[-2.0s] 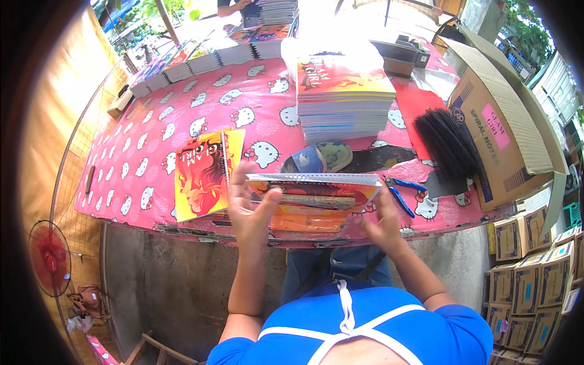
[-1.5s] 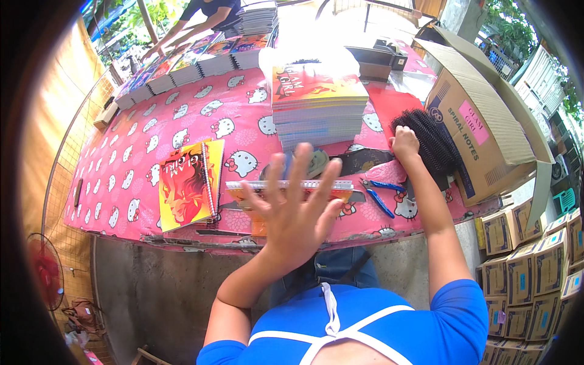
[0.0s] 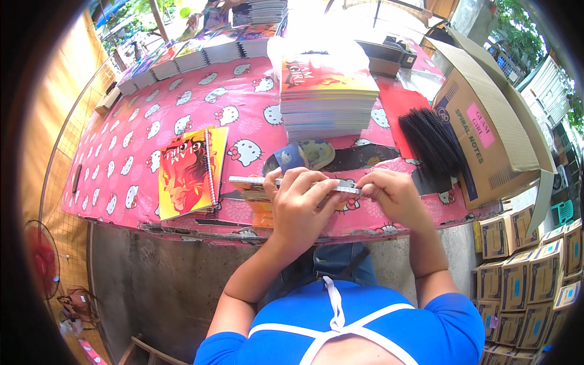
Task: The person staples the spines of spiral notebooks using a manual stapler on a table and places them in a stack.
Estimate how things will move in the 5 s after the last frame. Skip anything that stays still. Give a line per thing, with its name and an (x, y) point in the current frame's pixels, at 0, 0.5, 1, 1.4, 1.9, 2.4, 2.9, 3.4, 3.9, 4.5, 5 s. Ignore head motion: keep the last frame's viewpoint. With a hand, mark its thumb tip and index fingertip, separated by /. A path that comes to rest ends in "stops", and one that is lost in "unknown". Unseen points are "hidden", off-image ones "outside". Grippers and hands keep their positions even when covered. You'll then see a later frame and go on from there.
Glam Girl notebook: (292, 189) (298, 188) (298, 184) (304, 186) (309, 183) (310, 178) (252, 167) (274, 171) (273, 169) (187, 165) (187, 165)
Glam Girl notebook: (327, 75) (327, 75) (327, 75) (327, 75) (327, 75) (327, 75) (327, 75) (327, 75) (327, 75) (327, 75) (357, 67)
blue slipper: (301, 157) (321, 140) (353, 153) (326, 154) (300, 149) (288, 143) (320, 158) stops
blue-handled pliers: (383, 191) (383, 191) (383, 191) (383, 191) (383, 189) (383, 187) (384, 186) (347, 226) (333, 221) (370, 190) (370, 190)
black spiral coil: (365, 191) (360, 191) (359, 180) (338, 181) (313, 174) (310, 169) (240, 158) (315, 171) (297, 169) hidden hidden
left hand: (339, 196)/(334, 183) (337, 195)/(327, 186) (323, 186)/(308, 172) (303, 188)/(287, 174) (283, 178)/(257, 154) (256, 177)/(247, 159) (194, 193)/(173, 206) (303, 212)/(303, 205) (271, 193)/(259, 196) (157, 187)/(150, 188) (210, 151)/(185, 136)
right hand: (363, 189)/(361, 181) (337, 153)/(338, 138) (357, 164)/(359, 151) (336, 170)/(337, 153) (322, 161)/(315, 141) (313, 149)/(311, 134) (382, 195)/(395, 171) (349, 241)/(351, 208) (346, 223)/(338, 210) (381, 85)/(398, 82) (387, 76)/(400, 74)

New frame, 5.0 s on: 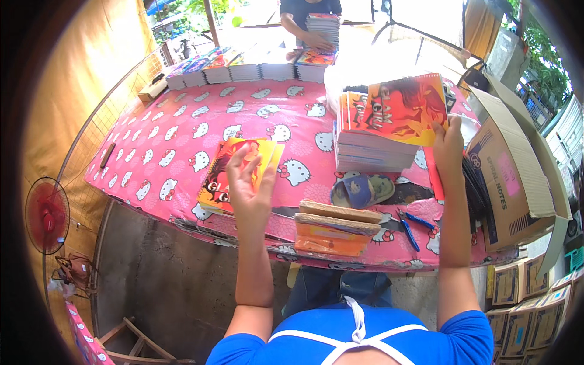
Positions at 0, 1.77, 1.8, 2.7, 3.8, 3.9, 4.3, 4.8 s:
Glam Girl notebook: (408, 109) (340, 216) stops
left hand: (271, 166)/(246, 147) (382, 222)/(379, 213) (381, 223)/(379, 213) (382, 231)/(378, 221) (376, 226)/(373, 212) (377, 227)/(371, 216) (379, 231)/(375, 219) (377, 225)/(370, 215)
right hand: (432, 121)/(443, 120) (405, 231)/(408, 219) (406, 232)/(409, 220) (400, 235)/(403, 220) (400, 226)/(403, 218) (397, 226)/(401, 214) (378, 198)/(377, 179) (382, 196)/(389, 180)

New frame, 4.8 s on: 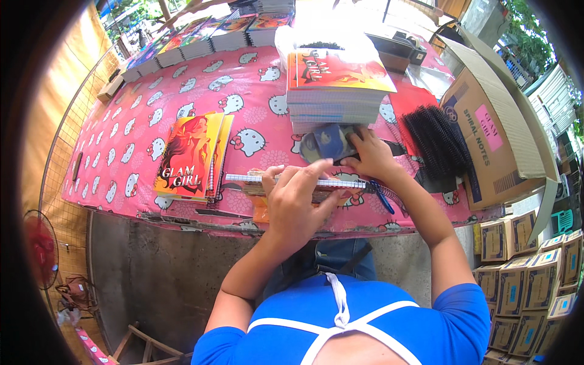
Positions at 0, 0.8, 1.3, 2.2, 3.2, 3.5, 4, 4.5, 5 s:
Glam Girl notebook: (296, 186) (299, 182) (307, 185) (304, 176) (273, 167) (269, 173) (209, 148) (189, 155) (186, 153)
Glam Girl notebook: (342, 70) (342, 70) (342, 70) (342, 70) (342, 70) (342, 70) (342, 70) (342, 70) (326, 133)
blue slipper: (330, 143) (373, 144) (356, 129) (285, 132) (323, 149) stops
blue-handled pliers: (382, 196) (382, 196) (382, 196) hidden (366, 196) (330, 228) (380, 177) (381, 189) (381, 189)
black spiral coil: (370, 186) (352, 181) (340, 176) (315, 164) (316, 177) (315, 175) (204, 127) (216, 154) (211, 155)
left hand: (338, 190)/(327, 179) (310, 185)/(294, 160) (294, 184)/(274, 170) (256, 172)/(241, 153) (304, 216)/(295, 209) (300, 215)/(297, 209) (133, 156)/(136, 154) (211, 129)/(197, 111) (269, 146)/(258, 118)
right hand: (347, 156)/(353, 139) (359, 160)/(359, 141) (337, 155)/(334, 140) (297, 142)/(297, 122) (371, 212)/(376, 185) (338, 243)/(340, 210) (377, 188)/(382, 169) (389, 67)/(394, 73) (377, 146)/(381, 129)

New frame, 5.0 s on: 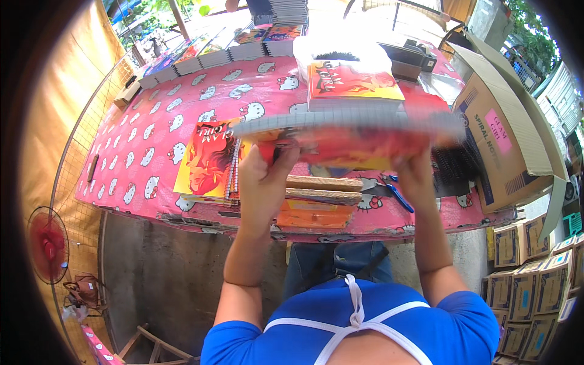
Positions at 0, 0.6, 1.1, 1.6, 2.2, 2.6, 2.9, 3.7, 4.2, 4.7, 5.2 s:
Glam Girl notebook: (347, 139) (334, 182) (325, 182) (323, 186) (322, 187) (320, 189) (324, 189) (320, 187) (324, 186) (323, 178) (326, 181)
blue slipper: (342, 155) (342, 155) (342, 155) (342, 155) (342, 155) (342, 155) (338, 148) (355, 153) (327, 148) (295, 142) (332, 155)
black spiral coil: hidden hidden hidden (399, 188) (395, 189) (393, 196) (393, 194) (384, 189) (346, 178) (330, 168) (333, 170)
left hand: (297, 149)/(285, 124) (331, 168)/(284, 118) (371, 191)/(367, 181) (365, 193)/(366, 183) (367, 193)/(365, 176) (363, 198)/(359, 188) (367, 198)/(361, 179) (328, 188)/(311, 177) (309, 181)/(285, 167) (285, 176)/(268, 157) (282, 173)/(275, 160)
right hand: (395, 150)/(398, 134) (362, 201)/(357, 189) (411, 140)/(411, 132) (391, 191)/(389, 176) (393, 193)/(386, 177) (384, 187)/(384, 182) (362, 163)/(359, 145) (361, 164)/(363, 149) (342, 159)/(340, 140) (321, 155)/(309, 134) (359, 163)/(360, 149)

